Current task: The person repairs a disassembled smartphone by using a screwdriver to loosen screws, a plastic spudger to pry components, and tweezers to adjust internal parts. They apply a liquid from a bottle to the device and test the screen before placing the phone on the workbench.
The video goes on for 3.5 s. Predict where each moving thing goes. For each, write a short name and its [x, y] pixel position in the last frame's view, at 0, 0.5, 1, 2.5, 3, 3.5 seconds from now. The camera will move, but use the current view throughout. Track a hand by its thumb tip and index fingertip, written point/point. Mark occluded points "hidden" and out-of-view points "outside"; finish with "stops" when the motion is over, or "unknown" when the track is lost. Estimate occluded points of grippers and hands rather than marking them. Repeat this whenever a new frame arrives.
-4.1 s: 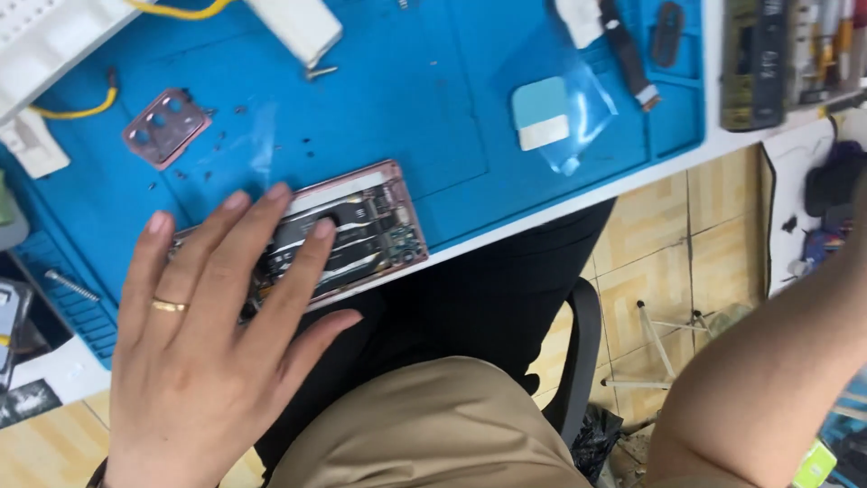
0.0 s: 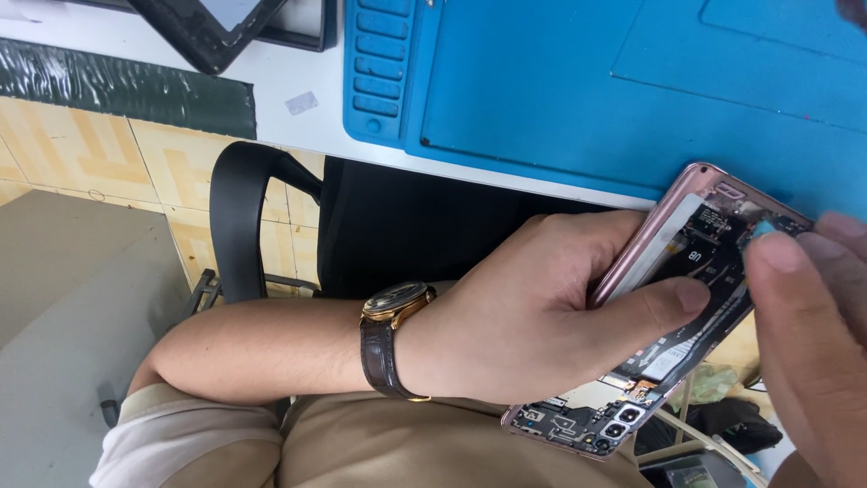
pink disassembled smartphone: [660, 314] [654, 311] [655, 314] [651, 310] [648, 304] [639, 298]
light blue plastic pry tool: hidden hidden [808, 234] hidden hidden [788, 214]
small charging port circuit board: hidden [767, 241] [766, 243] hidden [758, 231] [746, 229]
left hand: [697, 294]/[629, 309] [689, 291]/[704, 294] [691, 293]/[698, 299] [688, 290]/[634, 312] [684, 284]/[660, 304] [675, 278]/[652, 298]

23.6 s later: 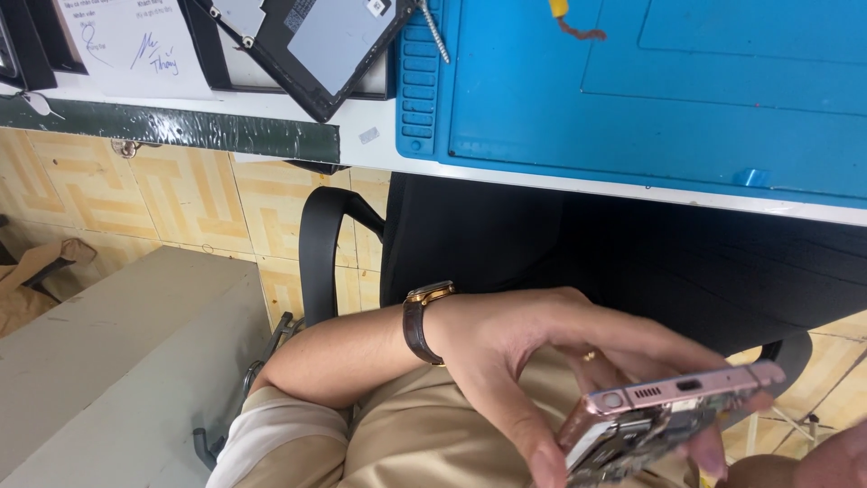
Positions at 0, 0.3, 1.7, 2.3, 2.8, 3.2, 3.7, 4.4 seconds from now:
pink disassembled smartphone: [667, 420] [684, 382] [672, 377] [663, 370] [654, 362] [655, 367] [660, 374] [664, 375]
metal tweezers with amber tape: hidden [837, 463] [856, 385] [855, 423] hidden hidden hidden hidden
small charging port circuit board: hidden hidden hidden [697, 415] [702, 463] [688, 484] stops
left hand: [567, 485]/[728, 346] [590, 484]/[723, 316] [592, 477]/[704, 299] [576, 487]/[709, 304] [570, 467]/[699, 292] [565, 475]/[702, 303] [569, 483]/[714, 315] outside/[719, 319]

